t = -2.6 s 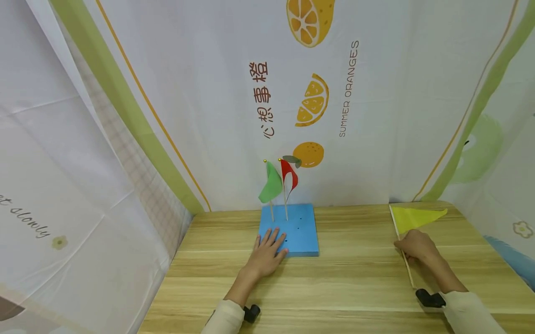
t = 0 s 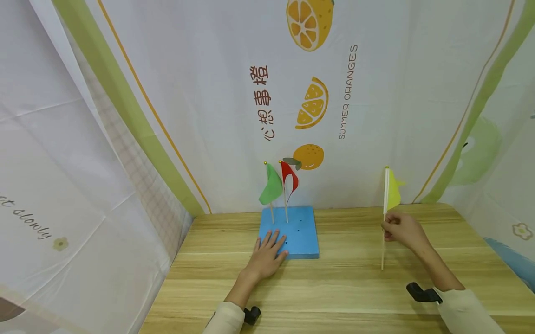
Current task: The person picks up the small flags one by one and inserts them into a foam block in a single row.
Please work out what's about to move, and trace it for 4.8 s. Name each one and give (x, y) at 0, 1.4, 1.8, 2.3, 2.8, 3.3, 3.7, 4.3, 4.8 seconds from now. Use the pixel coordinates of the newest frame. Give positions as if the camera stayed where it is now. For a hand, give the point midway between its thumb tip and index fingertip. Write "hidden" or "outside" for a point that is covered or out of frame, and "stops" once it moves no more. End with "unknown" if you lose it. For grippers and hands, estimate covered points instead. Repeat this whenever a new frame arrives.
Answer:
yellow flag on a stick: (390, 196) (364, 177) (358, 178) (348, 175) (338, 171) (328, 169) (325, 174) (319, 170) (316, 169)
right hand: (380, 225) (353, 210) (346, 207) (336, 204) (326, 202) (319, 202) (315, 200) (310, 198) (305, 195)

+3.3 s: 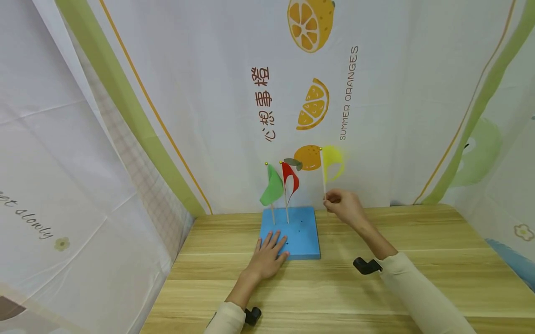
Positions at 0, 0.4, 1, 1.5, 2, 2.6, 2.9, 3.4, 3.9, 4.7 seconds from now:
yellow flag on a stick: (329, 170) (326, 175) (320, 171) (317, 170) (312, 170) (308, 175) (305, 176) (304, 179) stops
right hand: (319, 202) (316, 201) (311, 199) (306, 196) (301, 194) (297, 196) (296, 197) (294, 199) (295, 201) (301, 202)

